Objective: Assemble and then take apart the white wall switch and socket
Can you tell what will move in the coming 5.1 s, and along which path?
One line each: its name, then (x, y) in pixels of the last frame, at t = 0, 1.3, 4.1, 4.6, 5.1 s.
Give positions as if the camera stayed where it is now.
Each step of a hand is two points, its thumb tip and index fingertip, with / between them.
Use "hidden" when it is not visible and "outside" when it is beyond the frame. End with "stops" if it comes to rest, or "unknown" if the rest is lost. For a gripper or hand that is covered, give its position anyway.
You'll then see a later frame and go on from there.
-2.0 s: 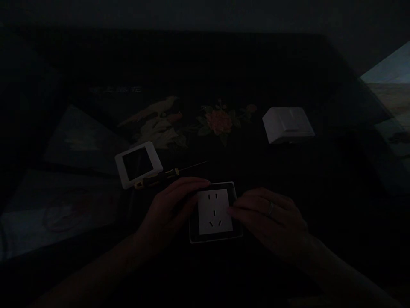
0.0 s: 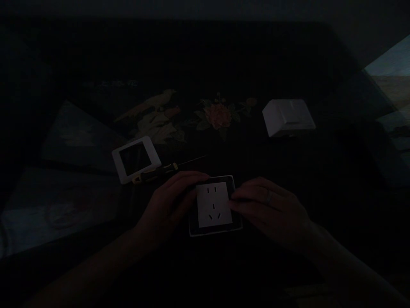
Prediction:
black and yellow screwdriver: (166, 169) (166, 169) hidden (283, 209) (298, 222)
small metal screw: (231, 202) (232, 201) (232, 201) (233, 211) (234, 207)
left hand: (194, 188)/(207, 179) (221, 239)/(216, 179) (217, 229)/(219, 181) (215, 227)/(219, 182) (215, 226)/(219, 182)
right hand: (238, 205)/(229, 209) (238, 181)/(229, 169) unknown

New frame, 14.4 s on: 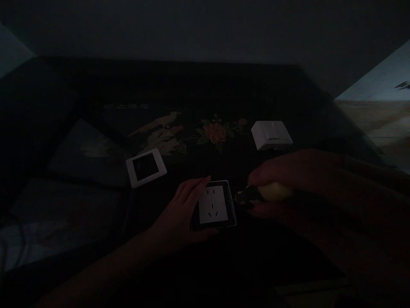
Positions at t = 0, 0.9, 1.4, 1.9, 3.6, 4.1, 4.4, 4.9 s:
black and yellow screwdriver: hidden (255, 198) (254, 180) (283, 148) (226, 170) stops
small metal screw: hidden hidden hidden hidden hidden (198, 189) (199, 211) (200, 212)
left hand: (214, 228)/(211, 179) (213, 227)/(212, 179) (214, 227)/(213, 179) (205, 204)/(207, 179) unknown

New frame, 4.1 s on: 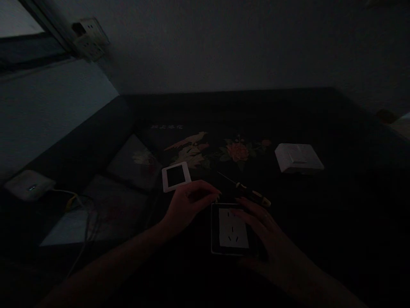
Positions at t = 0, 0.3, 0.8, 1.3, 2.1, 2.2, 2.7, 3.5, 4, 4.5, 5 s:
black and yellow screwdriver: (245, 189) (245, 189) (245, 189) (245, 189) (245, 189) (245, 189) (245, 189) (245, 189) (249, 191) (202, 154) (183, 184)
small metal screw: (217, 201) (218, 223) (218, 226) (219, 227) hidden hidden hidden hidden hidden hidden (215, 223)
left hand: (216, 192)/(216, 194) (217, 218)/(215, 219) (219, 222)/(218, 222) (220, 224)/(218, 226) (219, 221)/(217, 226) (220, 222)/(216, 225) (218, 223)/(217, 224) (209, 202)/(217, 204) (249, 196)/(266, 193) (204, 139)/(205, 116) (179, 175)/(171, 155)
right hand: (236, 256)/(228, 211) (239, 248)/(232, 211) (238, 246)/(232, 208) (237, 246)/(231, 208) (239, 247)/(231, 208) (240, 246)/(231, 210) (238, 245)/(232, 211) (240, 250)/(230, 212) (235, 252)/(230, 207) (239, 249)/(230, 208) (240, 245)/(232, 208)

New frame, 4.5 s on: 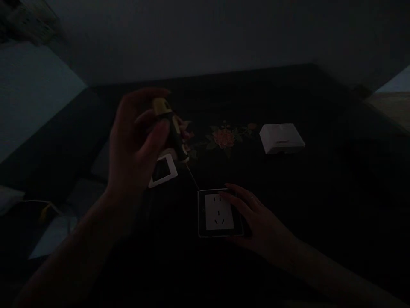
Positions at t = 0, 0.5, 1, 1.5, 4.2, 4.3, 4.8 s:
black and yellow screwdriver: (177, 142) (164, 177) (160, 179) (158, 180) (183, 186) (190, 185) (185, 192)
left hand: (174, 124)/(171, 95) (157, 167)/(145, 147) (157, 174)/(137, 154) (157, 178)/(136, 155) (201, 197)/(198, 177) (206, 199)/(206, 176) (196, 204)/(194, 186)

